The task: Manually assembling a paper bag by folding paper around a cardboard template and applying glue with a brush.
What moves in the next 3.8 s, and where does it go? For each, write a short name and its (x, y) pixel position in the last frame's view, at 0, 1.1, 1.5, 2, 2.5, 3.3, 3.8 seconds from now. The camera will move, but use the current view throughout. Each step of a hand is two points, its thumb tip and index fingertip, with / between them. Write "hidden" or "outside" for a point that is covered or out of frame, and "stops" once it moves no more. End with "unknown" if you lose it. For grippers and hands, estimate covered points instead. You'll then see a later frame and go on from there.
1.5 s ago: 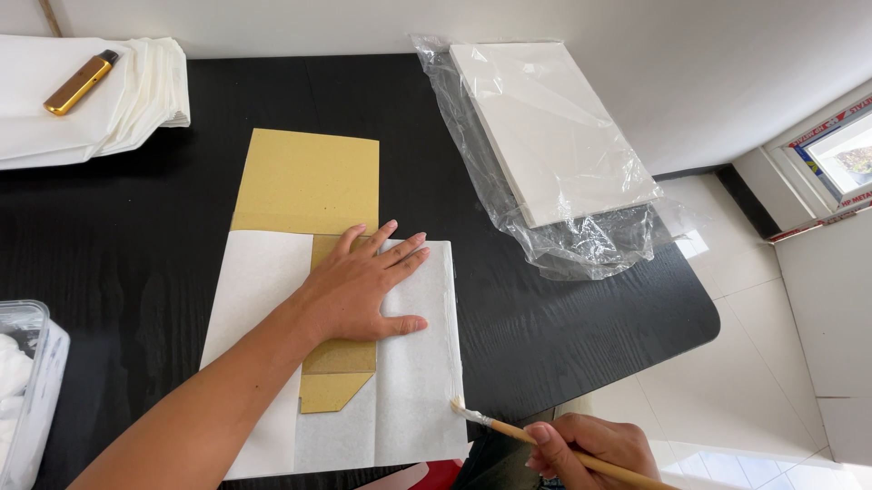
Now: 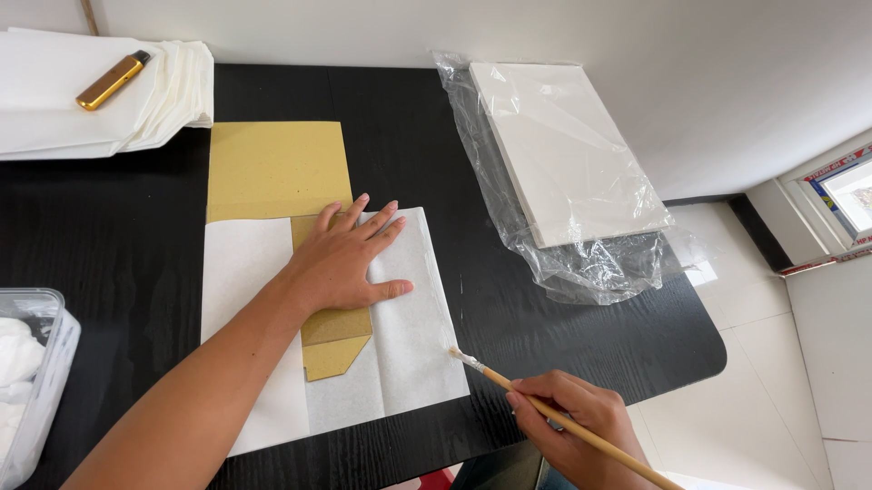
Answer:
wooden glue brush: (583, 433) (601, 457) (619, 405) (635, 290) (306, 159) outside outside
white paper sheet for the bag: (330, 327) (331, 325) (335, 328) (330, 325) (333, 324) (294, 319) (328, 326)
left hand: (412, 286)/(404, 221) (413, 285)/(406, 220) (415, 286)/(405, 215) (320, 276)/(304, 235) (317, 291)/(289, 242) (271, 291)/(277, 269) (316, 297)/(291, 253)
right hand: (513, 401)/(512, 396) (538, 435)/(536, 433) (563, 396)/(571, 383) (568, 269)/(556, 248) (278, 180)/(289, 166) outside outside/(50, 202)

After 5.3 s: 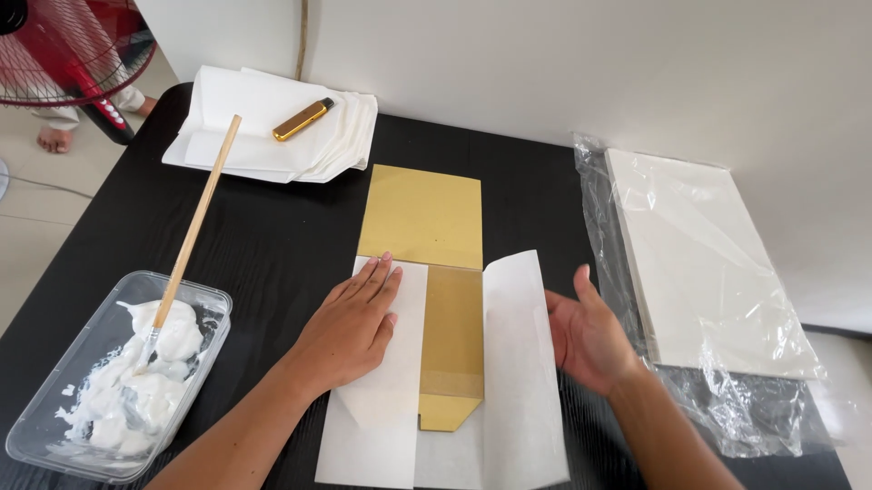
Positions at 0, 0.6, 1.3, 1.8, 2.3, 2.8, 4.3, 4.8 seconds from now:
white paper sheet for the bag: (439, 374) (426, 369) (422, 358) (420, 355) (418, 358) (423, 357) (424, 380) (424, 378)
left hand: (395, 317)/(399, 278) (409, 315)/(402, 269) (412, 314)/(402, 267) (409, 309)/(405, 271) (407, 309)/(404, 266) (407, 307)/(405, 266) (318, 458)/(371, 403) (425, 461)/(396, 393)
right hand: (584, 266)/(500, 293) (556, 297)/(490, 307) (472, 350)/(466, 306) (418, 314)/(424, 268) (392, 415)/(404, 329) outside/(393, 467) (521, 448)/(477, 407) outside/(463, 418)

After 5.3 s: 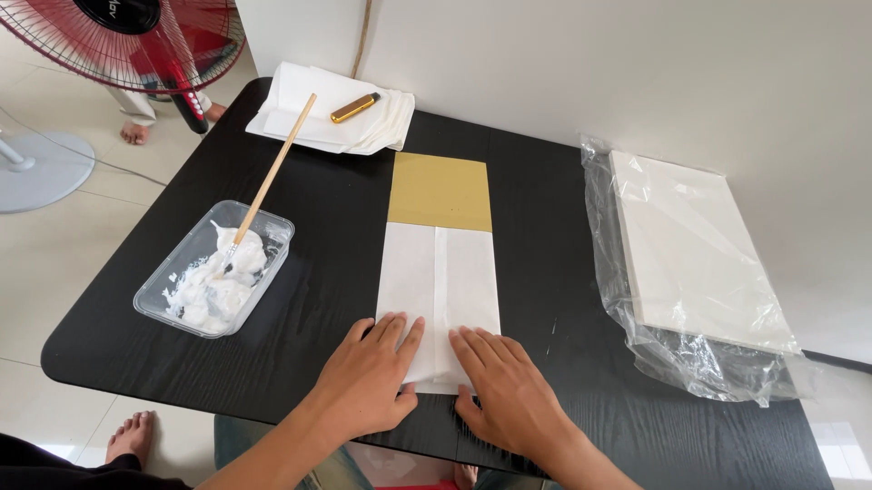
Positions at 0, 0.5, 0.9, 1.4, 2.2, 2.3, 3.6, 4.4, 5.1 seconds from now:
yellow cardboard template: (440, 240) (440, 240) (434, 234) (438, 248) (474, 246) stops
left hand: (414, 383)/(422, 323) (408, 356)/(432, 304) (403, 340)/(438, 299) (415, 340)/(440, 295) (425, 329)/(428, 305) (440, 340)/(435, 300) (420, 337)/(433, 318) (416, 341)/(426, 313) (423, 329)/(432, 319)
right hand: (462, 387)/(450, 336) (478, 374)/(454, 325) (487, 346)/(451, 316) (488, 339)/(453, 298) (477, 332)/(469, 317) (474, 327)/(470, 319) (460, 342)/(455, 317) (452, 312)/(447, 304) (486, 338)/(477, 330)

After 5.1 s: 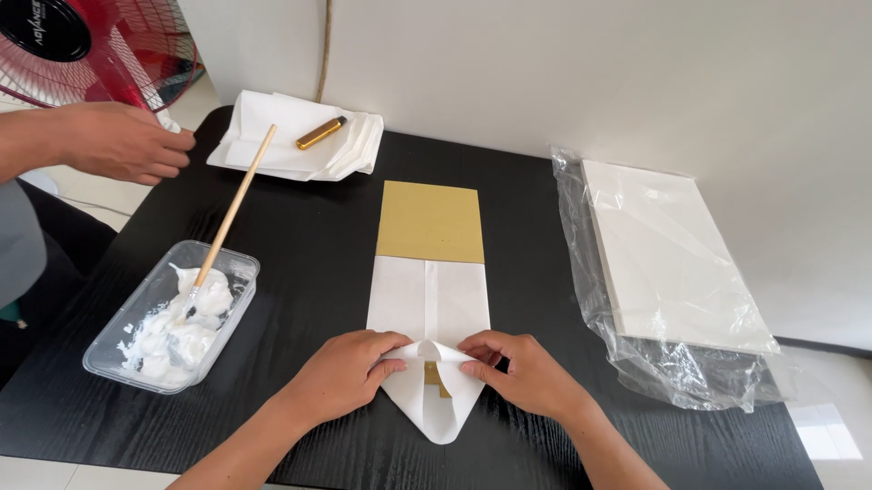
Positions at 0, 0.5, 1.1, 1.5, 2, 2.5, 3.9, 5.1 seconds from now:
white paper sheet for the bag: (431, 343) (441, 352) (441, 348) (442, 348) (445, 343) (445, 337) (443, 330) (442, 329)
left hand: (400, 361)/(410, 349) (416, 373)/(422, 354) (399, 373)/(410, 346) (406, 359)/(398, 353) (405, 353)/(397, 330) (416, 360)/(424, 348) (439, 312)/(446, 295) (443, 298)/(435, 277)
right hand: (466, 366)/(456, 357) (478, 370)/(470, 362) (486, 363)/(479, 357) (494, 368)/(488, 351) (492, 363)/(488, 349) (484, 366)/(471, 353) (457, 321)/(452, 316) (450, 313)/(459, 299)

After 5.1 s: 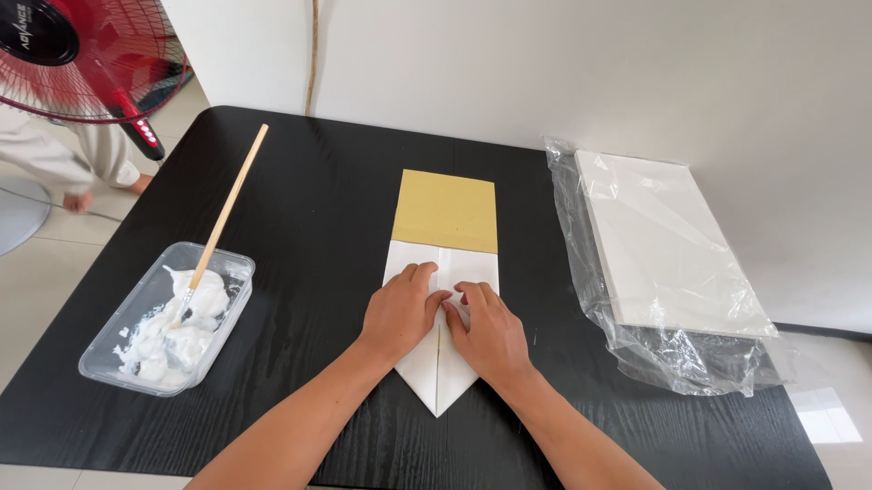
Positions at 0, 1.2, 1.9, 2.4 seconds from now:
left hand: (441, 293)/(433, 272) (434, 375)/(426, 310) (439, 382)/(425, 307) (442, 394)/(427, 307)
right hand: (448, 308)/(457, 293) (445, 360)/(456, 308) (437, 371)/(457, 308) (440, 382)/(456, 310)

